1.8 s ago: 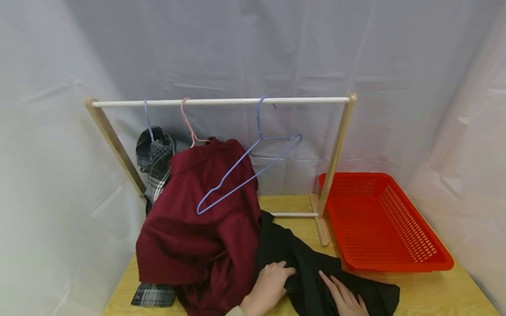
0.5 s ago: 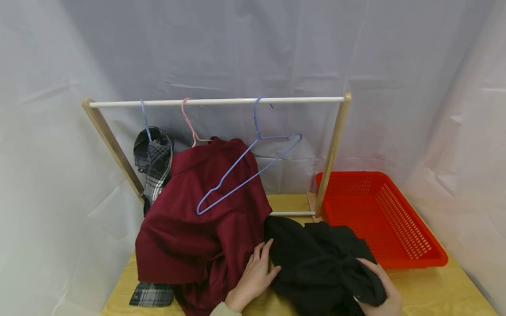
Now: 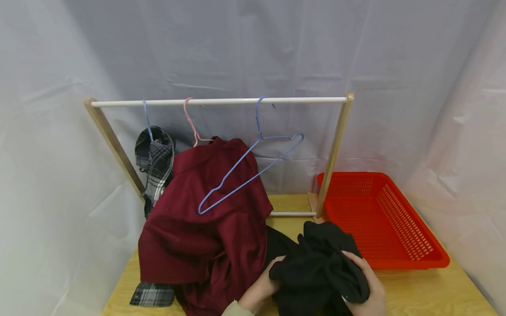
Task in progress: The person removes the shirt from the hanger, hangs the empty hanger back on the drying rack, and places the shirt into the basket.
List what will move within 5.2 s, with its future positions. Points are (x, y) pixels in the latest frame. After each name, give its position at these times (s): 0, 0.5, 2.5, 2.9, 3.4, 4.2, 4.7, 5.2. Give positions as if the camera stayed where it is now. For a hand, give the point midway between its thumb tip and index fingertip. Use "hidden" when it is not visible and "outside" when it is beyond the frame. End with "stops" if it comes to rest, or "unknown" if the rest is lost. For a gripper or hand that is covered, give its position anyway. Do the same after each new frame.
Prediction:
black shirt: (318, 269) (309, 277) (304, 274) (311, 267) (365, 229) (385, 210) (373, 227) (365, 226)
right hand: (331, 264) (309, 266) (315, 278) (322, 264) (366, 233) (384, 215) (382, 223) (371, 227)

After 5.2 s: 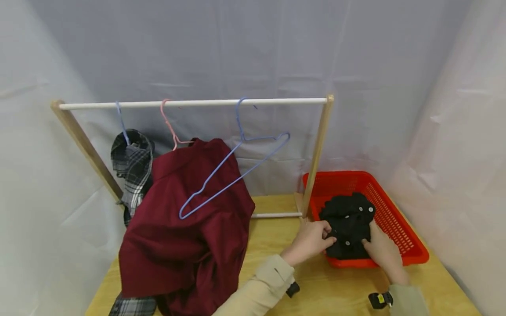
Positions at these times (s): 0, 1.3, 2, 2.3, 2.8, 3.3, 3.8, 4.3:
left hand: (322, 236) (302, 239) (250, 229) (233, 228) (209, 217) (164, 183) (157, 175) (152, 175)
right hand: (354, 225) (371, 218) (340, 224) (307, 229) (280, 224) (244, 191) (227, 169) (218, 162)

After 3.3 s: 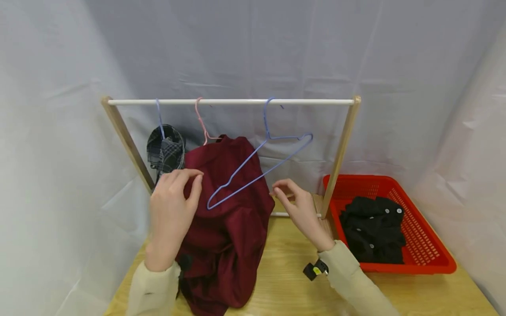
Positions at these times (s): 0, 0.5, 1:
left hand: (196, 175) (189, 168) (185, 167)
right hand: (267, 187) (251, 166) (244, 158)

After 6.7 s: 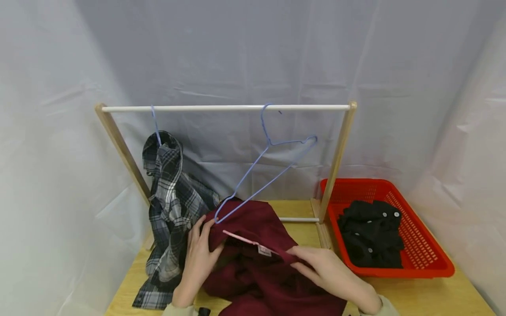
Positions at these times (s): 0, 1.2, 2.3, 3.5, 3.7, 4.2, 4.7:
maroon shirt: (263, 263) (293, 273) (306, 274) (311, 272) (313, 272) (316, 271) (319, 271)
pink hanger: (256, 245) (294, 235) (296, 229) (322, 229) (324, 229) (328, 231) (343, 231)
left hand: (215, 228) (221, 236) (230, 234) (236, 251) (236, 253) (239, 258) (244, 251)
right hand: (280, 258) (323, 254) (340, 243) (342, 243) (339, 241) (332, 236) (340, 242)

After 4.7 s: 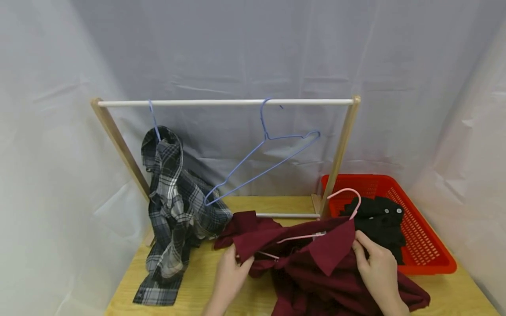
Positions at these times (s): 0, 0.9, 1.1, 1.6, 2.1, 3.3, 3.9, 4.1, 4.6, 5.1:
maroon shirt: (320, 268) (316, 269) (316, 269) (316, 269) (314, 268) (314, 271) (313, 276) (314, 278) (318, 279) (318, 279)
pink hanger: (345, 228) (345, 232) (345, 232) (340, 233) (339, 231) (333, 232) (316, 241) (310, 242) (290, 236) (273, 231)
left hand: (245, 248) (239, 243) (239, 243) (256, 250) (240, 234) (254, 253) (267, 253) (262, 248) (242, 239) (228, 235)
right hand: (342, 239) (345, 238) (344, 238) (340, 233) (337, 237) (332, 238) (320, 244) (320, 244) (325, 248) (336, 249)

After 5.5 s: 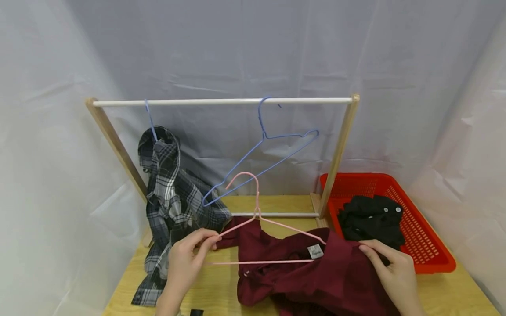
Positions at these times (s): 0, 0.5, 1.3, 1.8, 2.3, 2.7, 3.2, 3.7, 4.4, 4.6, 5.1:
maroon shirt: (321, 277) (320, 279) (324, 280) (326, 280) (324, 285) (323, 284) (317, 285) (315, 282) (311, 281) (310, 281) (307, 281)
pink hanger: (258, 226) (263, 227) (280, 228) (287, 224) (273, 225) (273, 223) (260, 217) (267, 208) (287, 174) (289, 158) (296, 142)
left hand: (215, 234) (220, 235) (238, 232) (243, 228) (288, 226) (289, 222) (269, 216) (269, 213) (283, 180) (285, 165) (292, 144)
right hand: (349, 242) (341, 249) (357, 252) (363, 251) (350, 255) (345, 261) (362, 262) (364, 258) (359, 260) (356, 261) (350, 263)

